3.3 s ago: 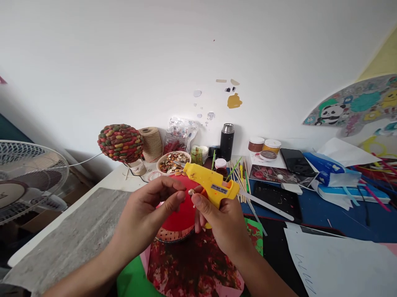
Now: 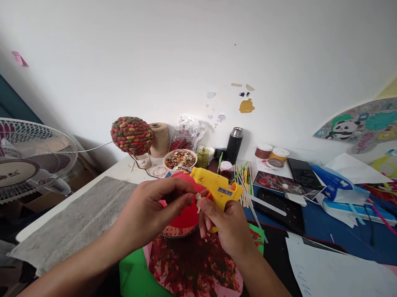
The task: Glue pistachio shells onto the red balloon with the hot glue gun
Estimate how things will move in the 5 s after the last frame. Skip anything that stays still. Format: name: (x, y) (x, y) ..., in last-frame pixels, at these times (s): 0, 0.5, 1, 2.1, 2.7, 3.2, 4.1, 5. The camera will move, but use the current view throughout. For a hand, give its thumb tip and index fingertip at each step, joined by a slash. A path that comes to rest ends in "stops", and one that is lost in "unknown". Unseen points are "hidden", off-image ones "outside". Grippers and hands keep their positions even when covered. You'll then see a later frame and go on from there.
yellow hot glue gun: (218, 187) (213, 189) (213, 190) (222, 184) (220, 186) (219, 187) (221, 186) (229, 179)
pistachio shell: (198, 197) (194, 197) (194, 198) (201, 195) (198, 192) (197, 193) (177, 176) (192, 166)
left hand: (191, 194)/(194, 201) (189, 196)/(189, 204) (203, 200)/(189, 202) (200, 196)/(197, 192) (197, 190)/(192, 191) (198, 196)/(196, 193) (178, 176)/(174, 171) (196, 168)/(191, 164)
right hand: (199, 195)/(198, 202) (189, 200)/(196, 208) (189, 201)/(197, 213) (203, 192)/(203, 202) (202, 194)/(201, 211) (202, 194)/(206, 218) (212, 188)/(198, 200) (222, 178)/(204, 194)

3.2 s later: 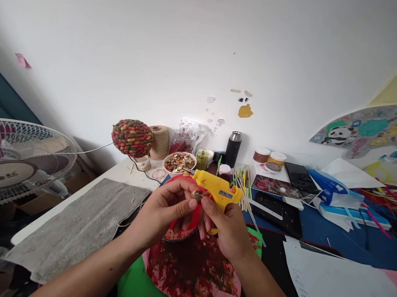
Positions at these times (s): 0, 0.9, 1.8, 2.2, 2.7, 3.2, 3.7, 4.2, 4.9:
yellow hot glue gun: (218, 190) (220, 189) (228, 182) (234, 178) (234, 178) (243, 175) (225, 182) (220, 186) (217, 186)
pistachio shell: (197, 196) (178, 178) (193, 169) (205, 196) (208, 197) (214, 227) (184, 161) (186, 164) (187, 169)
left hand: (198, 198)/(196, 196) (179, 179)/(175, 173) (197, 171)/(191, 167) (207, 197)/(206, 196) (207, 199)/(208, 197) (214, 219)/(217, 213) (187, 161)/(182, 157) (188, 166)/(182, 162) (191, 170)/(186, 166)
right hand: (202, 197)/(206, 221) (212, 191)/(198, 202) (221, 181)/(204, 196) (234, 176)/(211, 189) (236, 176)/(217, 204) (245, 173)/(221, 179) (219, 182)/(205, 192) (211, 187)/(204, 213) (211, 184)/(206, 214)

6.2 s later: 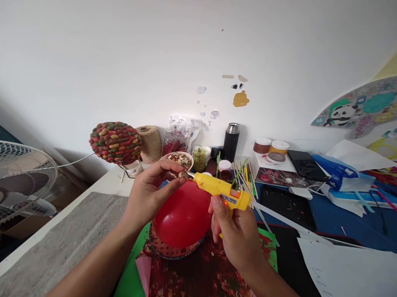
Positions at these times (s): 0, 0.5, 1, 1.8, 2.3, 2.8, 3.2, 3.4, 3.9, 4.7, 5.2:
left hand: (186, 177)/(182, 171) (185, 176)/(181, 172) (185, 176)/(180, 172) (183, 176)/(177, 170) (183, 176)/(176, 170) (181, 175)/(174, 168) (185, 176)/(179, 169) (186, 177)/(180, 171) stops
right hand: (214, 193)/(213, 223) (215, 193)/(213, 221) (215, 193)/(215, 220) (216, 192)/(214, 218) (214, 193)/(212, 219) (210, 196)/(210, 221) (215, 195)/(212, 225) (212, 196)/(210, 220) (210, 197)/(208, 220) (211, 199)/(207, 217) (209, 200)/(207, 221)

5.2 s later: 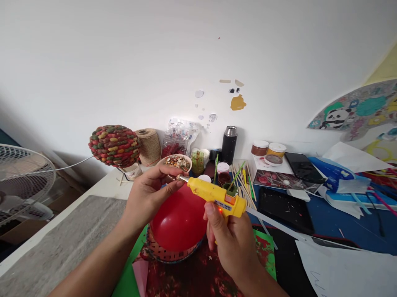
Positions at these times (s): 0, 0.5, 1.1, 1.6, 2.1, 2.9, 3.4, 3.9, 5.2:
yellow hot glue gun: (216, 197) (218, 196) (218, 195) (218, 195) (219, 194) (228, 191) (225, 191) (222, 194) (212, 201)
red balloon: (178, 218) (178, 218) (178, 218) (178, 218) (178, 218) (178, 218) (178, 218) (179, 224) (178, 226)
pistachio shell: (179, 177) (179, 177) (180, 178) (179, 177) (180, 177) (154, 157) (169, 173) (170, 184) (155, 183)
left hand: (185, 181)/(181, 174) (185, 181)/(180, 175) (184, 181)/(180, 175) (183, 181)/(178, 175) (183, 180)/(178, 176) (155, 161)/(150, 155) (168, 175)/(167, 169) (168, 184)/(170, 179) (155, 186)/(155, 181)
right hand: (206, 202)/(204, 224) (207, 202)/(202, 221) (207, 200)/(202, 219) (208, 200)/(204, 219) (209, 198)/(207, 218) (220, 190)/(213, 212) (218, 190)/(208, 205) (216, 195)/(206, 209) (203, 207)/(194, 219)

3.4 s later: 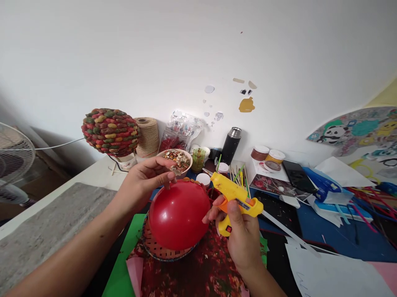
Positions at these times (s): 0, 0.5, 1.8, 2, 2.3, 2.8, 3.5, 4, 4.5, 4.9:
yellow hot glue gun: (236, 196) (233, 198) (222, 205) (222, 205) (221, 205) (220, 206) (218, 207) stops
red balloon: (179, 215) (180, 223) (178, 225) (178, 226) stops
pistachio shell: (176, 171) (177, 182) (164, 182) (171, 189) (175, 194) (177, 197) (178, 197) (181, 198) stops
left hand: (176, 173)/(173, 166) (177, 183)/(177, 177) (161, 183)/(161, 177) (166, 190)/(170, 185) (171, 195)/(176, 192) (171, 195)/(178, 195) (171, 195)/(177, 197) (171, 193)/(180, 196) (172, 192)/(172, 196) (172, 193)/(173, 198)
right hand: (231, 195)/(215, 208) (229, 200)/(213, 211) (214, 211)/(201, 221) (212, 211)/(199, 219) (213, 210)/(200, 218) (211, 214)/(198, 217) (208, 216)/(196, 217) stops

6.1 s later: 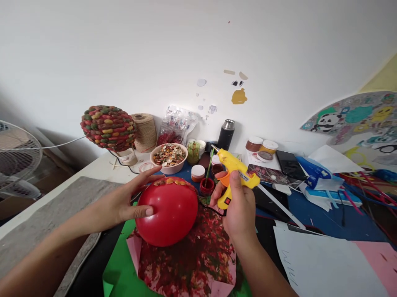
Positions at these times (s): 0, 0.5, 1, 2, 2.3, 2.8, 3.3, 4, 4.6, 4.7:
yellow hot glue gun: (236, 171) (235, 171) (230, 170) (206, 187) (223, 184) (238, 169) (236, 170) (237, 171) stops
red balloon: (167, 212) (164, 213) (165, 213) (164, 206) (170, 207) (170, 211) (173, 198) (168, 196) (171, 187) (170, 184)
left hand: (153, 205)/(159, 166) (140, 211)/(158, 168) (144, 213)/(158, 170) (149, 200)/(155, 164) (153, 209)/(160, 165) (147, 213)/(159, 169) (155, 190)/(163, 164) (148, 182)/(155, 160) (161, 188)/(157, 152) (159, 183)/(156, 151)
right hand: (232, 168)/(217, 178) (231, 168)/(218, 178) (227, 169)/(214, 179) (198, 192)/(189, 201) (217, 186)/(203, 192) (238, 166)/(220, 177) (238, 167)/(220, 178) stops

